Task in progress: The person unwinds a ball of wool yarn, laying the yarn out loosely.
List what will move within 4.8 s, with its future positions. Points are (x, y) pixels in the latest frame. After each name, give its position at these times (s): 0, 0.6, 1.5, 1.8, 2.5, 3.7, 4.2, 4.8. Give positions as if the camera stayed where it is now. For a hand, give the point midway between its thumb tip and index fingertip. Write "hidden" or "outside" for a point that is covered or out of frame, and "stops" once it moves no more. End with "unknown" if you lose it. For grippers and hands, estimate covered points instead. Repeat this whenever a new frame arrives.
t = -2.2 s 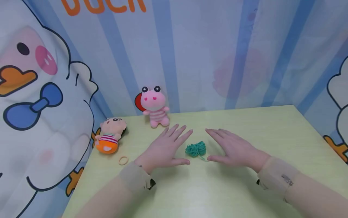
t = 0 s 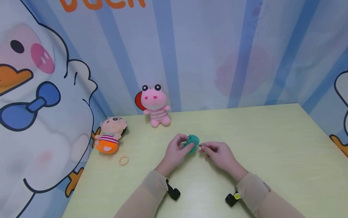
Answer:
green ball of wool yarn: (192, 144) (190, 147) (186, 148) (184, 146) (183, 145) (183, 146) (181, 146) (184, 146)
right hand: (199, 144) (200, 141) (205, 139) (207, 138) (216, 136) (232, 134) (238, 134) (222, 137)

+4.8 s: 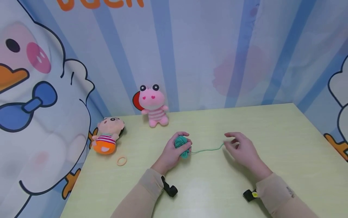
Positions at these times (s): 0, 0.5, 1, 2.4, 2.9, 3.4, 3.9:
right hand: (219, 136) (189, 146) (196, 147) (220, 141) (229, 138) (240, 135) (245, 138)

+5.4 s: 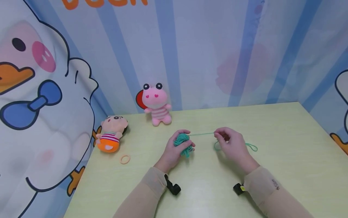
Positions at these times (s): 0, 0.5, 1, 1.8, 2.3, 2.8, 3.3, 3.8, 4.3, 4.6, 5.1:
right hand: (211, 133) (233, 130) (247, 132) (246, 138) (204, 134) (199, 136) (218, 131) (237, 130) (247, 132) (249, 136) (237, 135)

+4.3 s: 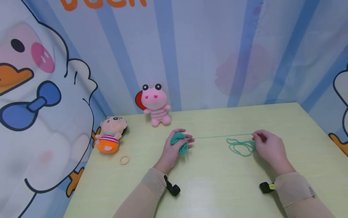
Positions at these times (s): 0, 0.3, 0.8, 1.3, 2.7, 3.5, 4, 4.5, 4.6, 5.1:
right hand: (246, 133) (248, 136) (236, 135) (195, 143) (232, 131) (246, 135) (239, 133) (198, 138) (194, 138) (195, 140)

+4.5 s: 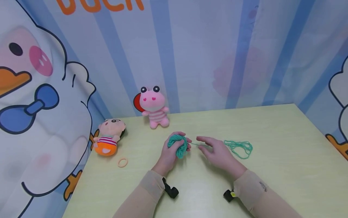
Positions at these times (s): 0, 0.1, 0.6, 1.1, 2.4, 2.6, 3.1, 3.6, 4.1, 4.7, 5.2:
right hand: (196, 140) (192, 140) (193, 142) (213, 133) (245, 136) (245, 139) (229, 139) (191, 146) (191, 147) (205, 136) (208, 137)

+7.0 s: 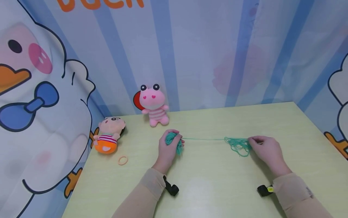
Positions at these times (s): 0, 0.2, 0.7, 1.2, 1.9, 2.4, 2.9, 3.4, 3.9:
right hand: (243, 136) (242, 134) (229, 142) (229, 134) (188, 136) (191, 137) (205, 130) (221, 126) (238, 125)

